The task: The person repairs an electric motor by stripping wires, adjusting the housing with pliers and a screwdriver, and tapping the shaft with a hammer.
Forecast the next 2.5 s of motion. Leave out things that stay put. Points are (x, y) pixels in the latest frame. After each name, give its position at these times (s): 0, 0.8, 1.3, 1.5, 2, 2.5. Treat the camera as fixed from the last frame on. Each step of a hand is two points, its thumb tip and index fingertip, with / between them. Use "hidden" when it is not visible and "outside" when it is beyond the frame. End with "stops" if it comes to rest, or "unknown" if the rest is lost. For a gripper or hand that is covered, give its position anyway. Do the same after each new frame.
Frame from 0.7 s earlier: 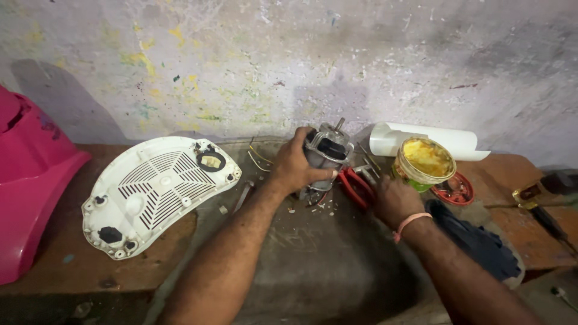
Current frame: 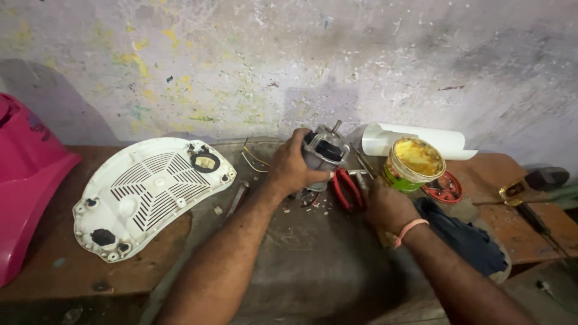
grey metal electric motor: (323, 154) (329, 151) (330, 151) (329, 152) (318, 144) (319, 147)
small metal-headed hammer: (368, 190) (368, 143) (358, 144) (355, 145) (370, 183) hidden
left hand: (331, 176)/(308, 130) (336, 177)/(313, 129) (335, 177)/(315, 128) (336, 174)/(315, 126) (329, 163)/(301, 121) (327, 164)/(292, 112)
right hand: (363, 197)/(375, 192) (377, 182)/(381, 139) (369, 179)/(368, 140) (367, 176)/(362, 140) (368, 211)/(374, 183) (350, 166)/(365, 150)

